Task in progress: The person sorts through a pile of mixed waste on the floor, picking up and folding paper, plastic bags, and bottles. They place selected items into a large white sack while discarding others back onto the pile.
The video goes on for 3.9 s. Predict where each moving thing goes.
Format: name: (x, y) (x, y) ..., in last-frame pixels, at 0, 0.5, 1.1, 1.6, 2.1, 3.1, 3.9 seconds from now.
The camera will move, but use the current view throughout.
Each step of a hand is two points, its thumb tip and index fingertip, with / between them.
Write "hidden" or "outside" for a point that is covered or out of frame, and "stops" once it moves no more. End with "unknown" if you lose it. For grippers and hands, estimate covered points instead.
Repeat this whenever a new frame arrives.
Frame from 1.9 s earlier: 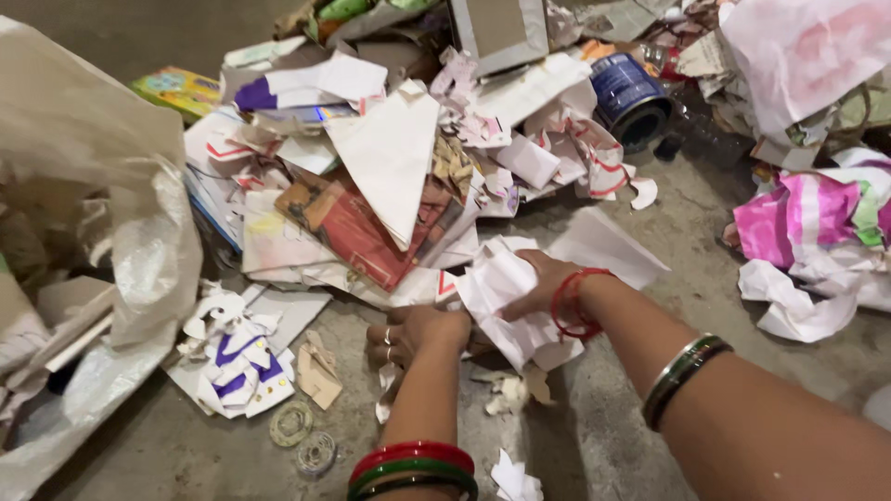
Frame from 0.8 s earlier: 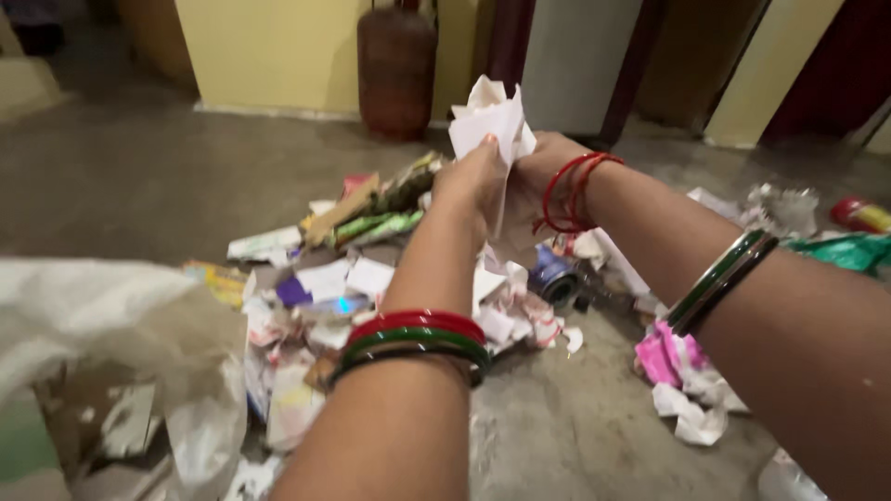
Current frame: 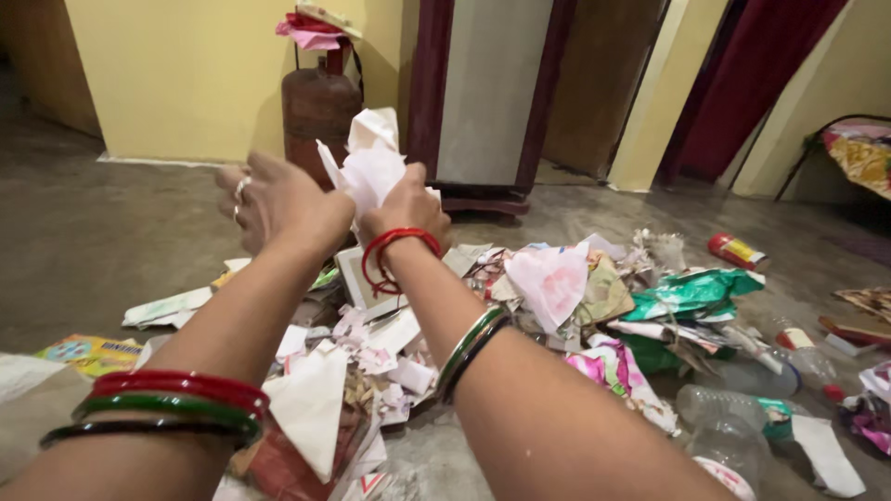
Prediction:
bunch of crumpled white paper: (370, 178) (337, 183) (284, 188) (236, 204) (236, 218) (255, 218) (335, 204)
left hand: (338, 197)/(250, 162) (361, 193)/(333, 209) (299, 140)/(298, 161) (241, 173)/(237, 190) (228, 193)/(229, 212) (274, 204)/(259, 220) (339, 192)/(355, 201)
right hand: (371, 211)/(409, 180) (352, 196)/(379, 185) (274, 183)/(262, 195) (224, 203)/(235, 210) (232, 223)/(263, 231) (246, 226)/(294, 222) (351, 225)/(349, 225)

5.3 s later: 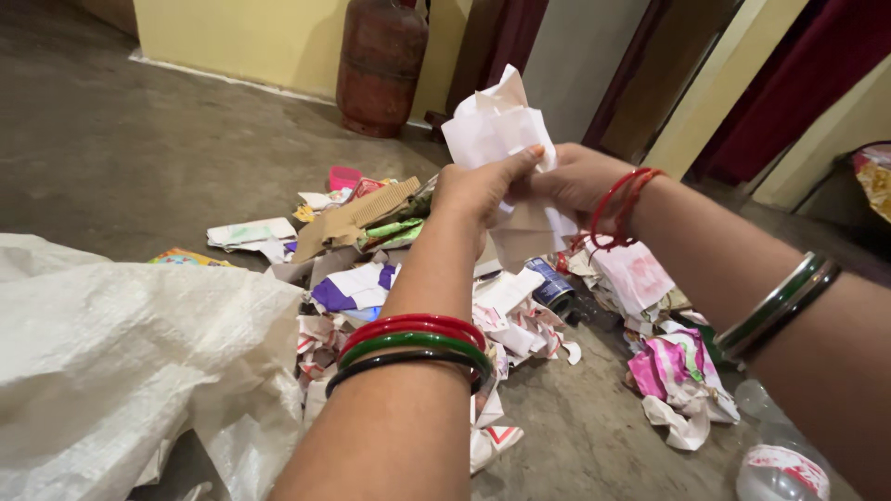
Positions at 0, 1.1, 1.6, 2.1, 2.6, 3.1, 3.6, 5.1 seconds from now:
bunch of crumpled white paper: (501, 150) (465, 154) (454, 148) (437, 146) (432, 152) (372, 184) (254, 257) hidden
large white woven sack: (139, 369) (139, 369) (139, 369) (139, 369) (139, 369) (139, 369) outside outside
left hand: (537, 152)/(506, 172) (482, 160)/(453, 184) (470, 155)/(439, 179) (447, 154)/(423, 179) (440, 146)/(431, 167) (365, 196)/(324, 204) (76, 278)/(67, 236) (200, 233)/(208, 187)
right hand: (508, 186)/(500, 181) (463, 182)/(465, 200) (455, 177)/(452, 192) (436, 177)/(435, 190) (421, 183)/(427, 192) (363, 217)/(367, 217) (277, 297)/(283, 295) (218, 378)/(202, 367)

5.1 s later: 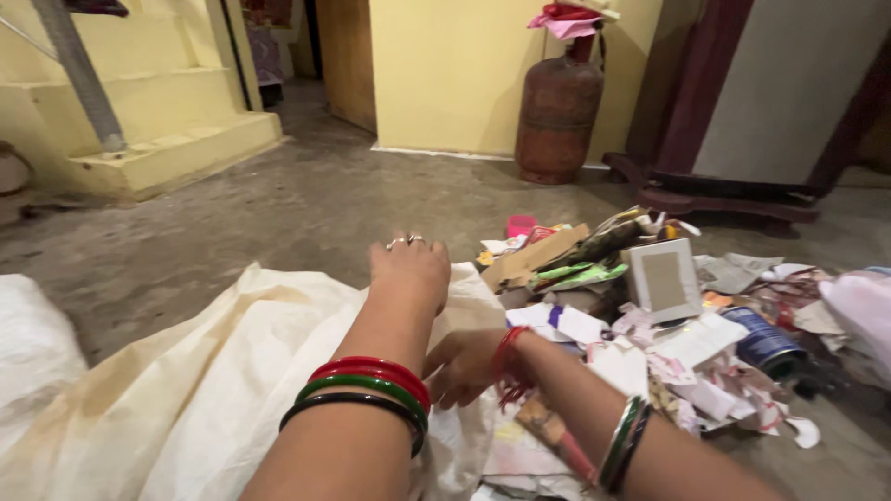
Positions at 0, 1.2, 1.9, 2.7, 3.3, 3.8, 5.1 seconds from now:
red booklet with folded white paper: (578, 411) (636, 392) (667, 353) (738, 316) (721, 283) (694, 268) (750, 261)
large white woven sack: (251, 383) (379, 391) stops
left hand: (428, 288)/(432, 256) (630, 325)/(576, 313) (642, 290)/(569, 278) (643, 257)/(609, 204) (596, 224)/(560, 192) (619, 197)/(571, 170) (623, 270)/(612, 235)
right hand: (435, 392)/(423, 383) (620, 369)/(642, 349) (629, 290)/(632, 298) (629, 234)/(624, 218) (671, 293)/(642, 246) (663, 262)/(650, 243) (725, 235)/(744, 231)

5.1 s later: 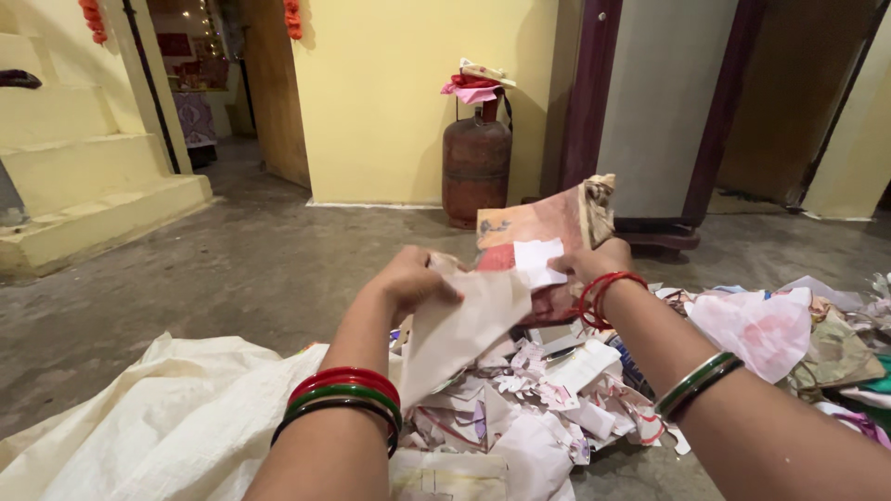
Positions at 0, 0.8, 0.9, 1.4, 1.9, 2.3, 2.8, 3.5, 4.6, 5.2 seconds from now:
red booklet with folded white paper: (508, 285) (473, 272) (470, 272) (475, 258) (480, 283) (462, 286) (427, 314) (411, 347) (218, 420) hidden
large white woven sack: (167, 424) (167, 424) (167, 424) (167, 424) (167, 424) (167, 424) (167, 424) (167, 424) (4, 446) (16, 428)
left hand: (461, 299)/(459, 270) (467, 248)/(390, 254) (462, 252)/(428, 250) (460, 237)/(450, 229) (470, 256)/(459, 246) (487, 226)/(466, 235) (416, 263)/(377, 279) (355, 360)/(336, 343) (199, 316)/(233, 267) (181, 302)/(208, 240)
right hand: (552, 264)/(568, 259) (514, 253)/(502, 245) (510, 228)/(494, 241) (504, 249)/(496, 232) (489, 269)/(479, 254) (462, 284)/(466, 272) (416, 338)/(414, 277) (415, 366)/(402, 339) (219, 448)/(220, 397) (191, 437)/(213, 393)

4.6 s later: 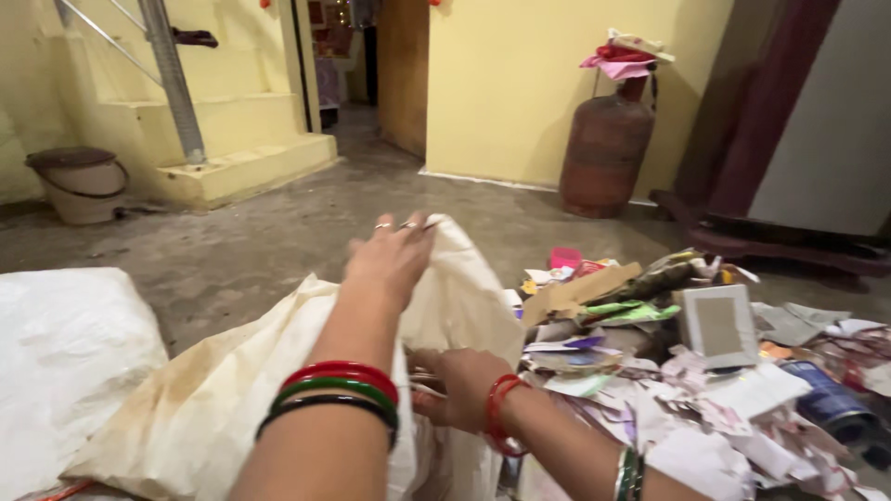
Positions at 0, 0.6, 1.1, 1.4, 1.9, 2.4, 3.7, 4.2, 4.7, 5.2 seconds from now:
red booklet with folded white paper: (422, 379) hidden hidden hidden (457, 363) stops
large white woven sack: (285, 369) (264, 347) (282, 364) (319, 360) (413, 346) stops
CD in clear plastic sleeve: (557, 348) (557, 348) (557, 348) (557, 348) (557, 348) (593, 365) (603, 340) (601, 335) (651, 245) (640, 289)
left hand: (398, 273)/(429, 229) (377, 257)/(407, 200) (412, 289)/(415, 257) (470, 309)/(467, 281) (614, 314)/(594, 274) (600, 347)/(591, 306) (605, 307)/(607, 299) (611, 295)/(607, 282) (628, 240)/(637, 265) (608, 275)/(596, 275)
right hand: (416, 405)/(411, 355) (366, 384)/(381, 347) (445, 414)/(438, 387) (486, 360)/(480, 358) (632, 322)/(618, 301) (633, 353)/(623, 328) (655, 334)/(650, 306) (656, 309)/(657, 304) (745, 262)/(747, 254) (728, 331)/(716, 321)

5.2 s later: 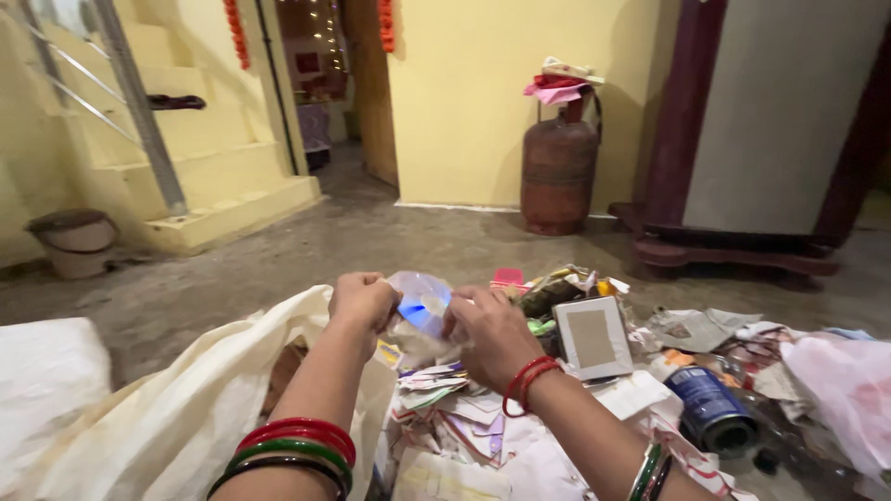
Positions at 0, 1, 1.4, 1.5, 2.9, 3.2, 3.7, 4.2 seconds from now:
CD in clear plastic sleeve: (422, 306) outside outside outside hidden hidden hidden hidden
left hand: (397, 296)/(397, 296) outside outside outside outside outside outside outside
right hand: (469, 338)/(455, 331) (40, 401)/(69, 382) outside outside outside outside outside (29, 313)/(90, 311)

